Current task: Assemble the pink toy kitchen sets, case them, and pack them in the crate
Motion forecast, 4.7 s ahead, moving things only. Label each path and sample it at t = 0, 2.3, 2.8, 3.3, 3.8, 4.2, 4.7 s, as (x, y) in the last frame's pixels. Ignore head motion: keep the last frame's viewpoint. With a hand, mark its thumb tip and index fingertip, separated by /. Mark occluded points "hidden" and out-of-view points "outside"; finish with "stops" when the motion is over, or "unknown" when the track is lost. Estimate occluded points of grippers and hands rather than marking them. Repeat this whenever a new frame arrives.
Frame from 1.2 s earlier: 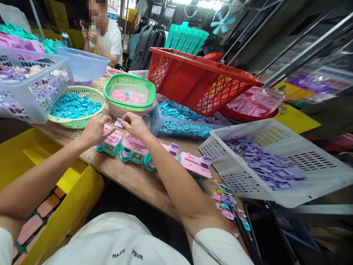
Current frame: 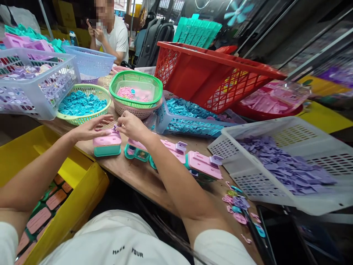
pink toy house roof: (107, 139) (110, 125) (112, 131) (113, 138) (112, 139) (105, 132) (106, 133)
small purple plastic piece: (116, 129) (147, 168) (147, 168) (147, 168) (147, 168) (147, 168) hidden
right hand: (117, 127)/(117, 128) (104, 129)/(108, 124) unknown

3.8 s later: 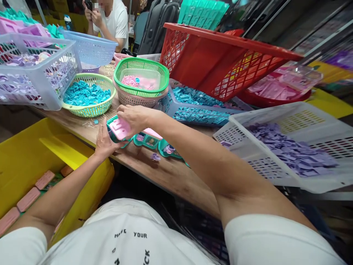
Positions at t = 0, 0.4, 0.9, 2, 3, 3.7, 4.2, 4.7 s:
teal toy house body: (117, 136) (115, 135) (112, 137) (114, 136) (125, 137) (121, 131) (123, 130) (135, 128)
pink toy house roof: (120, 128) (114, 121) (114, 122) (117, 123) (126, 125) (120, 121) (119, 119) (128, 119)
small purple plastic piece: (156, 157) (156, 157) hidden hidden (132, 118) (128, 117) (125, 117) (125, 117)
left hand: (127, 141)/(106, 117) (128, 140)/(104, 117) (122, 143)/(102, 117) (118, 139)/(108, 119) (138, 112)/(132, 114) (131, 115)/(128, 116) (127, 103)/(125, 107) (193, 83)/(192, 88)
right hand: (125, 137)/(119, 121) (108, 125)/(119, 115) (112, 131)/(111, 116) (116, 133)/(115, 117) (135, 112)/(132, 112) (126, 111)/(119, 108) (163, 80)/(158, 84) (195, 92)/(188, 89)

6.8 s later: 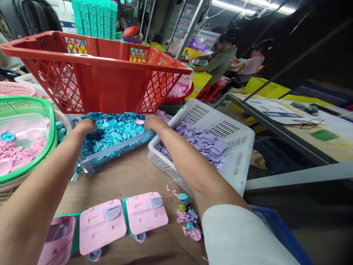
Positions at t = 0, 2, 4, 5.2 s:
left hand: (96, 127)/(92, 124) (113, 140)/(101, 119) (99, 127)/(102, 130) (127, 261)/(141, 245)

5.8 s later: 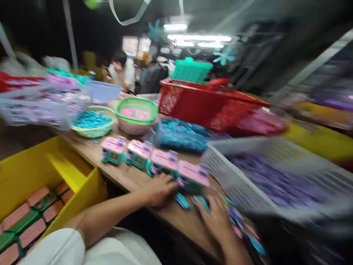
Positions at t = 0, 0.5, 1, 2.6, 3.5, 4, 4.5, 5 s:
small blue plastic piece: hidden (181, 192) (182, 186) (195, 152) (190, 156) stops
small blue plastic piece: hidden (166, 177) hidden (166, 175) (166, 175) (166, 175) (163, 176) (168, 145)
left hand: (168, 195)/(176, 184) (169, 186)/(175, 174) (177, 186)/(187, 179) (188, 152)/(188, 151) (192, 152)/(187, 154) (190, 153)/(186, 152) (164, 180)/(171, 174) (169, 146)/(165, 145)
right hand: (193, 195)/(195, 198) (178, 194)/(181, 187) (189, 183)/(183, 185) (195, 153)/(196, 152) (195, 156)/(193, 153) (196, 157)/(194, 152) (164, 179)/(162, 180) (167, 151)/(166, 145)

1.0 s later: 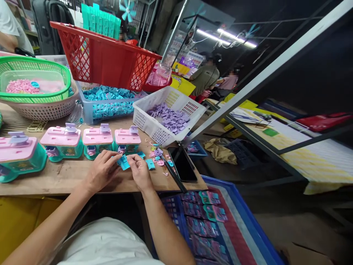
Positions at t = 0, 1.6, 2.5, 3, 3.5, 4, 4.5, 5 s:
small blue plastic piece: (124, 162) (125, 124) (123, 128) stops
small blue plastic piece: hidden (109, 158) (109, 158) (109, 158) (106, 161) (96, 127) stops
left hand: (119, 164)/(125, 155) (120, 126)/(120, 125) (123, 125)/(120, 128) (122, 126)/(120, 127) (106, 166)/(111, 155) (94, 129)/(92, 128) (91, 124)/(90, 124) (93, 124)/(89, 127)
right hand: (128, 156)/(125, 160) (125, 125)/(126, 124) (126, 128)/(125, 125) (128, 128)/(125, 124) (108, 163)/(107, 165) (97, 135)/(95, 128) (96, 128)/(96, 127) (98, 128)/(98, 129)

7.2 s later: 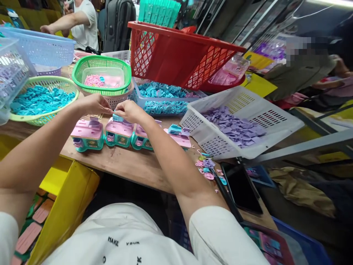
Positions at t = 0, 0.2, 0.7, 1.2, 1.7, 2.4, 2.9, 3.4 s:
small blue plastic piece: (185, 160) (185, 160) (185, 160) (198, 170) (165, 154) (82, 122) (80, 125) hidden
right hand: (115, 112)/(115, 115) (115, 113)/(114, 115) (115, 112)/(113, 114) (188, 161)/(189, 156) (164, 154)/(162, 148) (84, 119)/(84, 118) (85, 123)/(86, 120) unknown

